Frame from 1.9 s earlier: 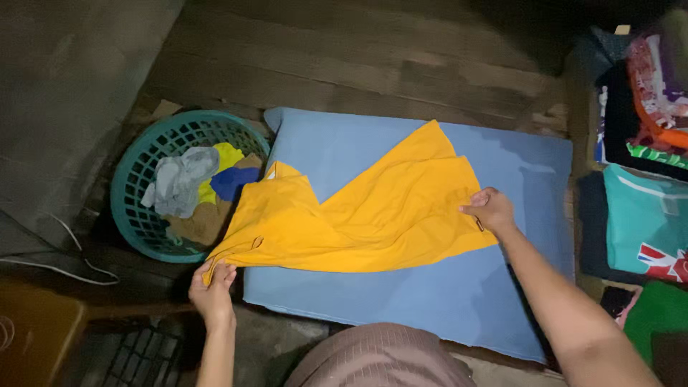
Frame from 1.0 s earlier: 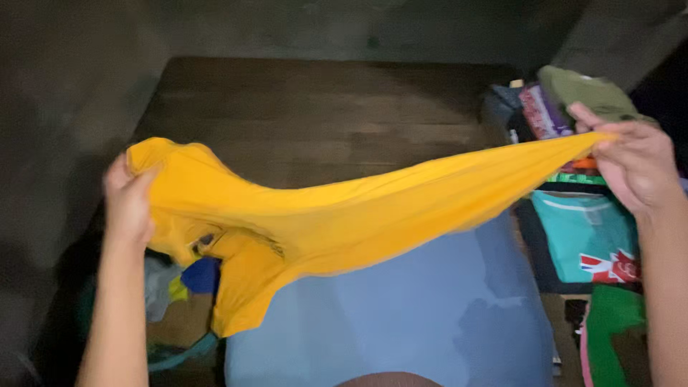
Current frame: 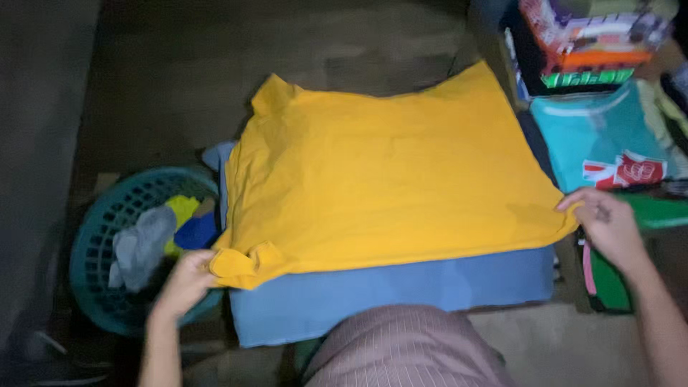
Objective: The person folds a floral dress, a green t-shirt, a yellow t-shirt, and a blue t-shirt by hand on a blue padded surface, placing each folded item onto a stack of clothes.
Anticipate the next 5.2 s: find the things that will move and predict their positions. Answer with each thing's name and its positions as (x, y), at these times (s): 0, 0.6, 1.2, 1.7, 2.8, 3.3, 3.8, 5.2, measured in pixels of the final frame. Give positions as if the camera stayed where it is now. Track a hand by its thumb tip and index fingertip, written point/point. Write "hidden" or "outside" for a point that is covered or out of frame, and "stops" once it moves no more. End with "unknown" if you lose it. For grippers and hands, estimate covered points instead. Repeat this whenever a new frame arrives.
yellow t-shirt: (382, 177) (358, 201) (360, 192) (360, 195) (352, 196) (353, 193) (349, 186) (354, 205)
left hand: (226, 276)/(233, 265) (233, 203)/(230, 184) (215, 259)/(212, 258) (214, 259)/(213, 257) (224, 255)/(239, 269) (312, 237)/(314, 243) (282, 233)/(294, 224) (203, 292)/(193, 291)
right hand: (578, 216)/(564, 212) (511, 197)/(509, 180) (492, 223)/(503, 224) (499, 228)/(510, 227) (487, 235)/(503, 246) (478, 224)/(476, 229) (508, 178)/(504, 176) (506, 238)/(525, 229)

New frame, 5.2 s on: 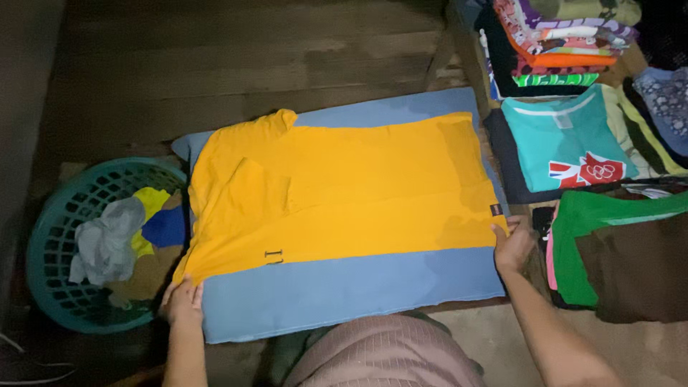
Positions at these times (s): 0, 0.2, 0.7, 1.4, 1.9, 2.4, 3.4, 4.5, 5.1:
yellow t-shirt: (342, 193) (346, 195) (362, 199) (361, 201) (373, 199) (369, 192) (360, 202) (387, 222) (376, 227)
left hand: (184, 283)/(174, 282) (177, 285)/(153, 283) (240, 266)/(217, 253) (216, 277)/(206, 279) (228, 227)/(274, 229) (242, 259)/(222, 215) (299, 160)/(300, 140) (257, 207)/(250, 214) (224, 207)/(219, 201)
right hand: (492, 227)/(511, 219) (472, 229)/(488, 203) (325, 213)/(333, 190) (267, 188)/(281, 167) (302, 220)/(301, 209) (321, 262)/(300, 242) (468, 132)/(465, 126) (406, 222)/(410, 206) (291, 263)/(286, 258)

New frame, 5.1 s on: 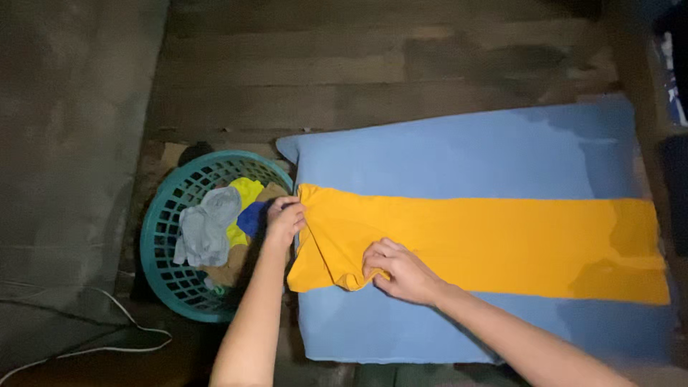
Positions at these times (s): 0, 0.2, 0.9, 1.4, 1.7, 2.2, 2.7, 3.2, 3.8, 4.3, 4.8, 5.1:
yellow t-shirt: (468, 245) (467, 245) (471, 237) (468, 237) (464, 239) (467, 239) (434, 239) (451, 235) (416, 237) (391, 239) (398, 234) (362, 241)
left hand: (302, 205)/(297, 199) (313, 202)/(307, 187) (352, 217)/(341, 213) (344, 225)/(337, 196) (327, 226)/(342, 203) (321, 228)/(311, 191) (385, 214)/(364, 178) (450, 249)/(436, 215) (418, 245)/(404, 201) (446, 235)/(436, 201) (380, 208)/(398, 200) (313, 219)/(331, 211)
right hand: (376, 278)/(371, 273) (378, 282)/(372, 275) (385, 246)/(391, 229) (397, 222)/(406, 212) (399, 220)/(393, 222) (390, 242)/(394, 201) (585, 240)/(619, 233) (577, 227)/(600, 204) (468, 232)/(472, 203) (487, 238)/(512, 210) (452, 215)/(461, 195) (350, 257)/(354, 219)

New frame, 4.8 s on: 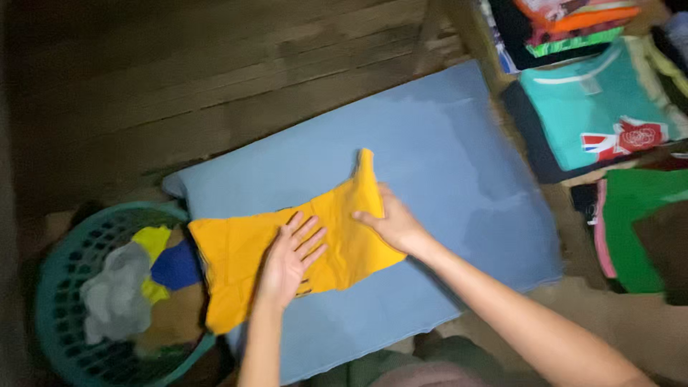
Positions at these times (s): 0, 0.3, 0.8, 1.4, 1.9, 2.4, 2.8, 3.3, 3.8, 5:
yellow t-shirt: (306, 247) (193, 304) (203, 277) (389, 281) outside outside outside hidden hidden hidden
blue t-shirt: (176, 266) (176, 266) (176, 266) (176, 266) (176, 266) (176, 266) (176, 266) (176, 266) (176, 266) outside
left hand: (280, 227)/(302, 213) (219, 254)/(241, 239) (231, 275)/(212, 255) (234, 248)/(278, 208) (522, 124)/(554, 119) (552, 124)/(544, 111) (451, 164)/(434, 146) (237, 328)/(236, 314) (231, 286)/(228, 274) outside
right hand: (351, 216)/(358, 194) (256, 286)/(255, 245) (299, 260)/(316, 214) (374, 309)/(358, 258) (604, 150)/(588, 121) (642, 120)/(658, 82) (555, 140)/(584, 82) (276, 283)/(243, 243) (223, 263)/(224, 258) outside

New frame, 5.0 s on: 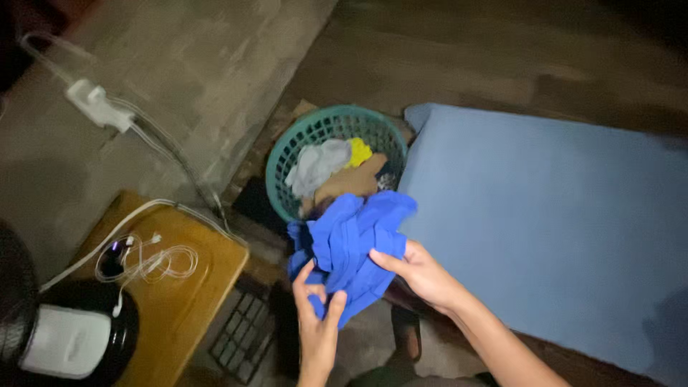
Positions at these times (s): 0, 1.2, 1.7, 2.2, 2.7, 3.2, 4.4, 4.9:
blue t-shirt: (349, 253) outside outside outside outside outside outside outside
left hand: (344, 295)/(319, 267) outside/(422, 381) (417, 346)/(424, 327) outside/(444, 370) outside/(429, 338) (399, 358)/(441, 361) (326, 353)/(360, 321) (423, 385)/outside
right hand: (373, 256)/(360, 257) outside/(429, 364) (673, 377)/(648, 348) outside outside outside outside outside/(531, 376)

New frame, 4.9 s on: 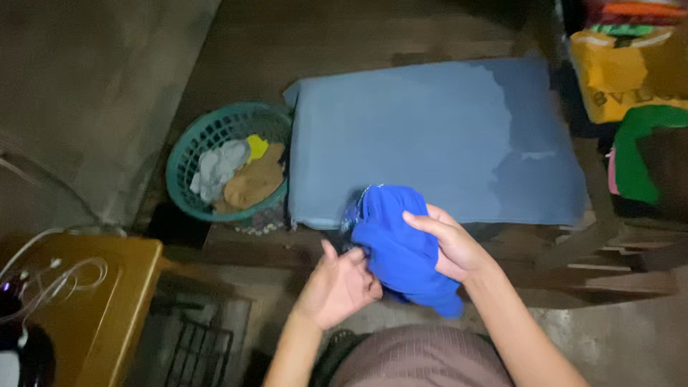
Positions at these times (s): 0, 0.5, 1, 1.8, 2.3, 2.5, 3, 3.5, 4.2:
blue t-shirt: (400, 245) (409, 261) (384, 258) (361, 259) (393, 258) (394, 223) (355, 249) (384, 226) (400, 175)
left hand: (312, 238)/(357, 249) (380, 257)/(399, 250) (315, 230)/(346, 230) (353, 259)/(360, 240) (365, 244)/(339, 204) (383, 224)/(368, 202) (318, 191)/(303, 172) (366, 197)/(374, 193) (307, 113)/(328, 114)
right hand: (406, 217)/(387, 208) (408, 241)/(401, 233) (446, 204)/(408, 207) (383, 229)/(374, 219) (365, 230)/(360, 227) (377, 176)/(370, 173) (398, 248)/(409, 246) (370, 162)/(370, 161) (464, 136)/(461, 147)

